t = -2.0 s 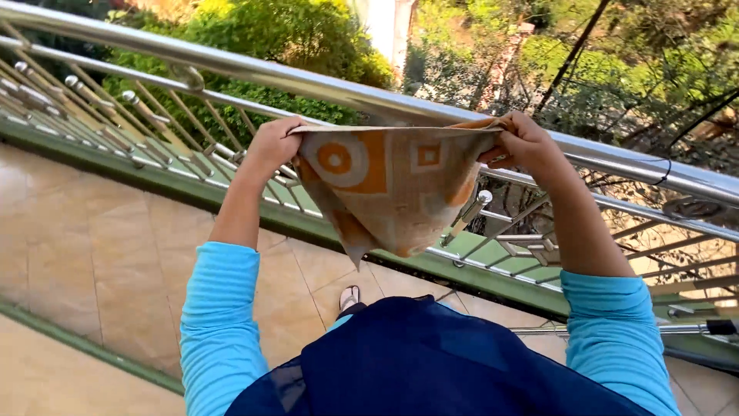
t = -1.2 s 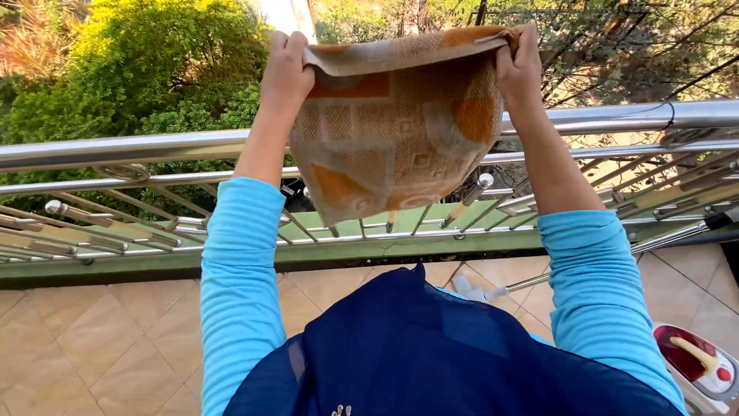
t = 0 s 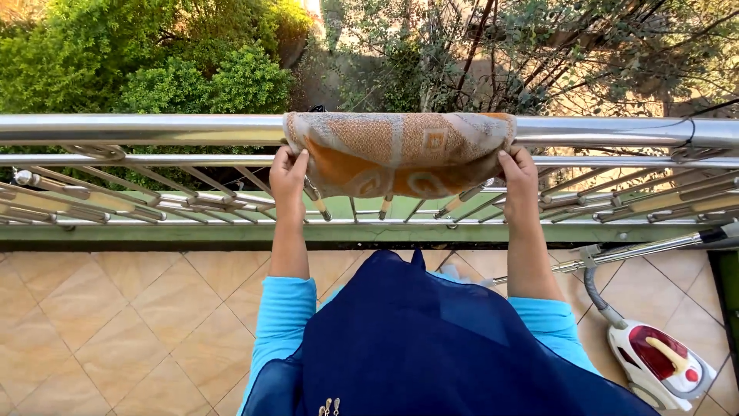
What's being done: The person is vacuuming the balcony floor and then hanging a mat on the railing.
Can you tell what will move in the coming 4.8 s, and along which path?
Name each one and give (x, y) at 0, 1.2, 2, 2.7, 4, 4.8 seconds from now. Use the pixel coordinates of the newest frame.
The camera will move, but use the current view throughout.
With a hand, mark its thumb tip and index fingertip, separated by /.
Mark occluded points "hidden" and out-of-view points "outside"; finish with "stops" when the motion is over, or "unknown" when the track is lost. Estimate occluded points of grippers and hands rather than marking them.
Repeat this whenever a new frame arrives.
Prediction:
orange and beige patterned mat: (398, 150) (407, 162) (402, 165) (409, 139) (371, 131) (319, 137)
left hand: (304, 151)/(304, 154) (350, 155)/(328, 136) (369, 158)/(351, 135) (409, 171)/(395, 135) (332, 134)/(316, 104) (353, 316)/(335, 310)
right hand: (503, 152)/(499, 152) (483, 134)/(483, 125) (453, 145)/(456, 125) (465, 205)/(474, 172) (425, 148)/(430, 113) (374, 303)/(367, 281)

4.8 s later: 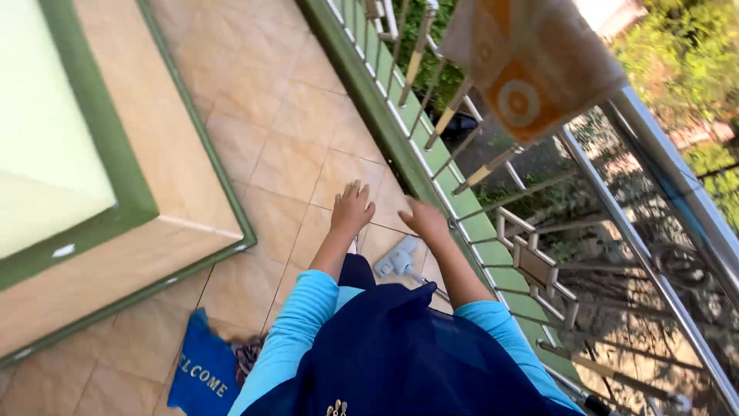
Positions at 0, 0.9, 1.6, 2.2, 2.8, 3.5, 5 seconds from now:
maroon and grey leaf-patterned mat: (248, 355) (248, 355) (248, 355) (248, 355) outside outside (164, 410)
left hand: (373, 204)/(366, 185) outside outside outside outside outside outside
right hand: (398, 214)/(408, 197) (259, 377)/(258, 369) (257, 398)/(262, 390) (277, 403)/(273, 399) (293, 412)/(298, 408) outside outside

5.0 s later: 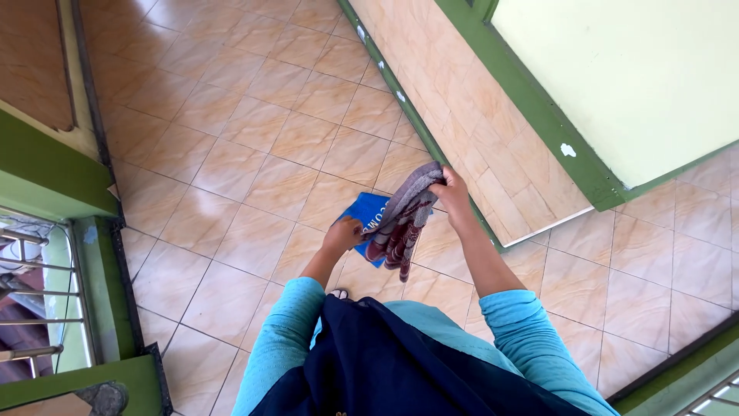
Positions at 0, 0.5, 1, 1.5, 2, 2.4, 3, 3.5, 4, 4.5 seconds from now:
maroon and grey leaf-patterned mat: (401, 220) (378, 232) (434, 204) (467, 162) (437, 208) (486, 204) (473, 237) (474, 246) (487, 238) (417, 270)
left hand: (360, 235)/(364, 227) (384, 215)/(390, 199) (365, 179)/(370, 172) (411, 104)/(412, 102) (427, 129)/(426, 121) (444, 104)/(444, 103) (466, 115)/(471, 122) (492, 144)/(497, 148) (492, 155)/(501, 156) (404, 223)/(400, 221)
right hand: (429, 185)/(426, 174) (398, 206)/(395, 189) (515, 178)/(511, 169) (555, 197)/(565, 185) (582, 215)/(578, 209) (620, 259)/(619, 249) (606, 314)/(605, 306) (595, 310)/(597, 305) (599, 304)/(599, 296) (470, 330)/(469, 327)

